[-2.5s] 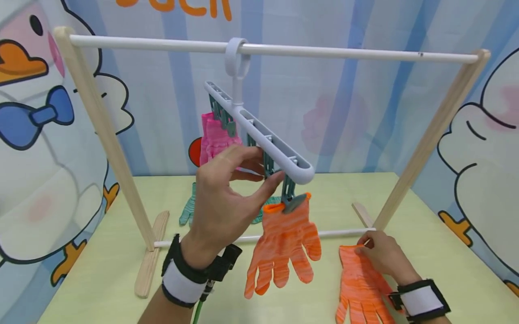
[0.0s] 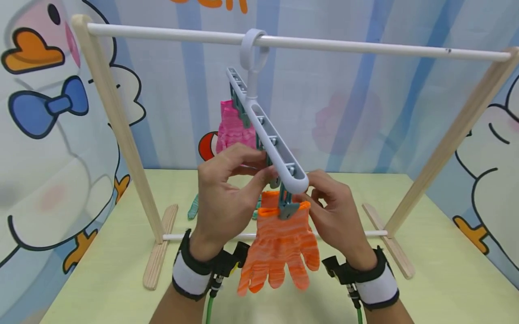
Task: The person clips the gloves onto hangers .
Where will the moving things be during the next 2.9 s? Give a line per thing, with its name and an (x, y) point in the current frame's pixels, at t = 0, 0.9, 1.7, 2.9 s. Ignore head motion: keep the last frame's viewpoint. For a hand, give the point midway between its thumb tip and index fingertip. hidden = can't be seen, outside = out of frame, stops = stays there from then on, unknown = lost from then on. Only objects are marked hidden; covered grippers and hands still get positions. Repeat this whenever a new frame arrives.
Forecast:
orange knit glove: (271, 209) (262, 207) (260, 207) hidden
right hand: (289, 188) (285, 181) (283, 179) unknown

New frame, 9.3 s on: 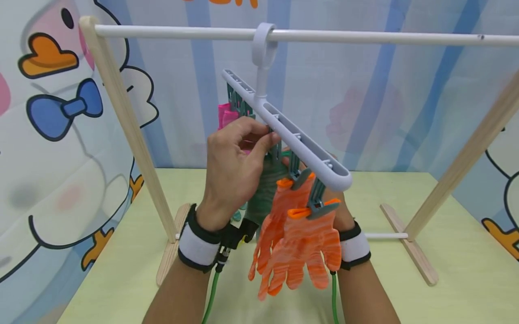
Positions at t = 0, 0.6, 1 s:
left hand: (275, 137) (281, 143) (284, 145)

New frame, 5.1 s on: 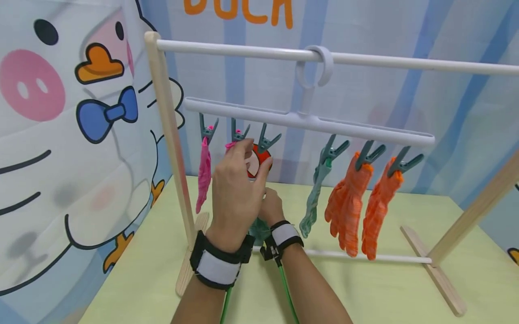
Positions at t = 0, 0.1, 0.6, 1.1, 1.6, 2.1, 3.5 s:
green knit glove: (258, 229) (261, 226) (264, 212) (270, 201) (280, 197) (283, 196) (284, 187)
white plastic clip hanger: (303, 120) (303, 120) (303, 120) (305, 119) (308, 122) (313, 122) (314, 123)
left hand: (261, 151) (262, 146) (269, 136) (274, 141) (280, 145) (277, 144) (276, 148)
right hand: (255, 197) (255, 192) (255, 178) (263, 165) (275, 157) (278, 162) (284, 153)

